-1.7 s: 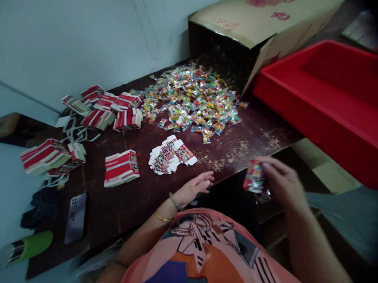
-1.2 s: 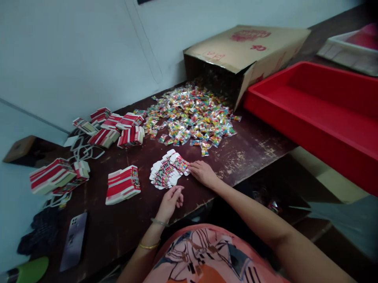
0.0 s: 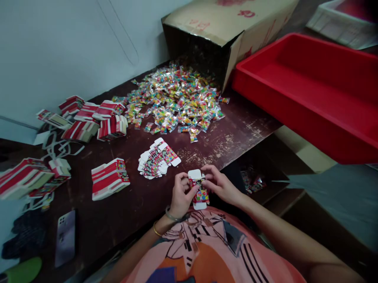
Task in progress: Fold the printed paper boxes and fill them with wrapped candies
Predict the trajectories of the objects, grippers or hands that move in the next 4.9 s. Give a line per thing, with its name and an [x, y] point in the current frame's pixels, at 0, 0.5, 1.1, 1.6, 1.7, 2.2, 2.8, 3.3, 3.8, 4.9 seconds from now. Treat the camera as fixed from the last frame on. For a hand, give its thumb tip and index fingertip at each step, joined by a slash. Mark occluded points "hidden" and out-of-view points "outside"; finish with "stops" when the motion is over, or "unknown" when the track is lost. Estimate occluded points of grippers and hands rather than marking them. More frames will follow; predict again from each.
colorful printed paper box: [199, 191] [202, 207] [197, 212] [172, 208] [166, 192] [183, 187] [185, 190] [184, 190] hidden hidden
wrapped candy packet: [193, 136] [193, 136] [193, 136] [194, 152] [195, 165] [189, 166] hidden hidden hidden hidden
left hand: [199, 186]/[190, 178] [200, 199]/[199, 190] [198, 204]/[197, 183] [173, 212]/[174, 206] [171, 200]/[171, 195] [191, 198]/[189, 184] [188, 186]/[193, 182] [188, 187]/[193, 177] [177, 179]/[181, 176] unknown
right hand: [203, 182]/[201, 176] [206, 202]/[201, 196] [198, 204]/[191, 205] [193, 174]/[190, 159] [199, 188]/[193, 175] [190, 168]/[190, 167] [188, 187]/[184, 182] [187, 181]/[181, 178] [220, 161]/[217, 160] unknown

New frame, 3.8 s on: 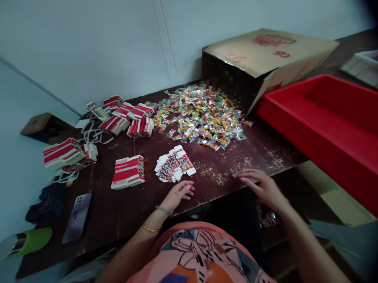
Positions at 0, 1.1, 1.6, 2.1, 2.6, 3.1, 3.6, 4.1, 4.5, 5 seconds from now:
colorful printed paper box: [185, 164] hidden hidden [206, 220] [205, 227] [206, 220] [197, 218] [194, 193] [201, 195] [209, 199]
wrapped candy packet: hidden hidden hidden hidden hidden hidden [223, 140] [212, 196] hidden hidden

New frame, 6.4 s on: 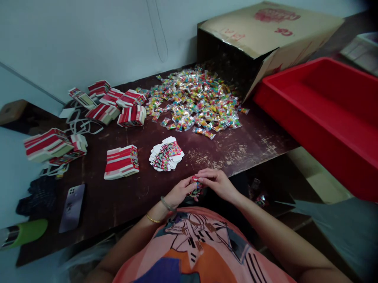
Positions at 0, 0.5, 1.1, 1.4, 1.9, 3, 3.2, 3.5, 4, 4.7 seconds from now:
colorful printed paper box: [174, 149] [174, 149] [172, 155] [185, 183] [194, 197] [198, 196] [198, 202] [196, 207] [191, 210] [190, 208]
left hand: [199, 185]/[204, 179] [191, 180]/[195, 176] [169, 169]/[177, 170] [187, 184]/[189, 179] [201, 194]/[196, 197] [195, 192]/[191, 181] [197, 198]/[197, 190] [197, 198]/[196, 192] [191, 208]/[195, 187] [191, 200]/[197, 190]
right hand: [199, 181]/[194, 178] [240, 171]/[237, 167] [177, 166]/[175, 164] [186, 179]/[183, 174] [193, 188]/[195, 191] [201, 189]/[203, 183] [205, 191]/[208, 193] [199, 202]/[199, 198] [193, 200]/[188, 200] [196, 199]/[188, 196]

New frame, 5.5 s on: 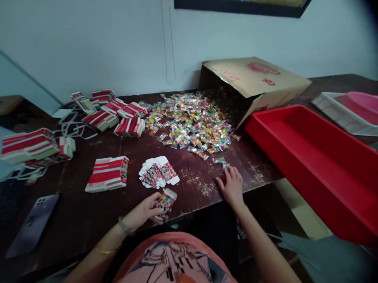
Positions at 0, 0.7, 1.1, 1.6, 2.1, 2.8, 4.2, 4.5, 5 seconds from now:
colorful printed paper box: [165, 204] [180, 204] [180, 206] [184, 206] [203, 207] hidden hidden hidden hidden
colorful printed paper box: [169, 172] [169, 172] [169, 172] [169, 172] [169, 172] [161, 193] [184, 231] [172, 234] [169, 232]
wrapped candy packet: [219, 160] [206, 175] stops
left hand: [168, 210]/[170, 201] [185, 211]/[187, 198] [181, 198]/[188, 200] [184, 202]/[192, 198] [188, 207]/[194, 196] [163, 191]/[169, 187] [187, 225]/[186, 214] [179, 218]/[185, 208] [172, 227]/[179, 212]
right hand: [217, 177]/[222, 167] [187, 194]/[184, 194] [188, 201]/[184, 193] [187, 201]/[182, 196] [218, 200]/[212, 195] [171, 202]/[166, 198] [186, 231]/[185, 224] [176, 218]/[179, 228] [172, 217]/[171, 219]

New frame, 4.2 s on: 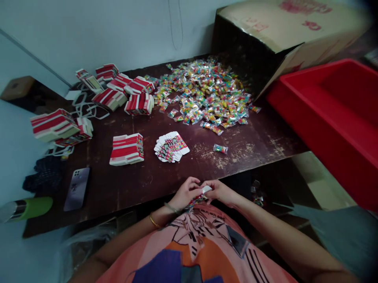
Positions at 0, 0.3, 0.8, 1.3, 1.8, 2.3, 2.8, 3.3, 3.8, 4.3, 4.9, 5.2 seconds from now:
colorful printed paper box: [201, 197] [189, 199] [186, 197] [183, 203] [170, 206] [195, 176] [193, 178] [191, 178] [203, 183] hidden hidden hidden
colorful printed paper box: [179, 144] [179, 144] [179, 144] [179, 144] [179, 144] [179, 144] [179, 144] [179, 144] [179, 144] [177, 144] [188, 181] [194, 184]
wrapped candy packet: [220, 149] [220, 149] [220, 149] [220, 149] [219, 153] [205, 161] hidden hidden hidden hidden hidden hidden
left hand: [203, 192]/[202, 183] [195, 186]/[199, 179] [189, 193]/[195, 182] [187, 195]/[189, 178] [167, 207]/[174, 196] [198, 184]/[200, 172] [192, 169]/[201, 173] [192, 174]/[200, 170] [201, 178]/[207, 172] [175, 159]/[177, 159] [199, 180]/[196, 179] [206, 186]/[198, 184]
right hand: [202, 197]/[201, 192] [193, 186]/[196, 194] [189, 185]/[187, 187] [188, 194]/[180, 192] [220, 156]/[218, 150] [199, 165]/[203, 165] [201, 171]/[199, 168] [195, 173]/[189, 168] [220, 176]/[214, 170] [186, 155]/[182, 147] [189, 175]/[188, 171] [197, 180]/[198, 182]

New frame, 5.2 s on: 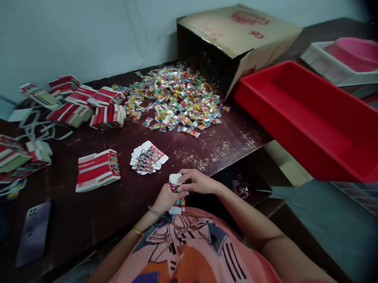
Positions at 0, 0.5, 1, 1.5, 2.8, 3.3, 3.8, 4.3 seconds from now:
colorful printed paper box: [177, 195] [184, 209] [174, 214] [168, 213] [172, 187] [172, 187] [214, 177] hidden
left hand: [189, 195]/[182, 194] [184, 203]/[184, 202] [177, 207]/[181, 189] [164, 212]/[174, 197] [173, 177]/[182, 178] [175, 177]/[182, 175] [179, 182]/[181, 175] [156, 177]/[159, 178]
right hand: [178, 192]/[179, 193] [189, 201]/[187, 197] [178, 201]/[173, 201] [192, 140]/[189, 133] [182, 179]/[180, 176] [179, 177]/[172, 174] [222, 171]/[216, 167] [160, 164]/[156, 162]

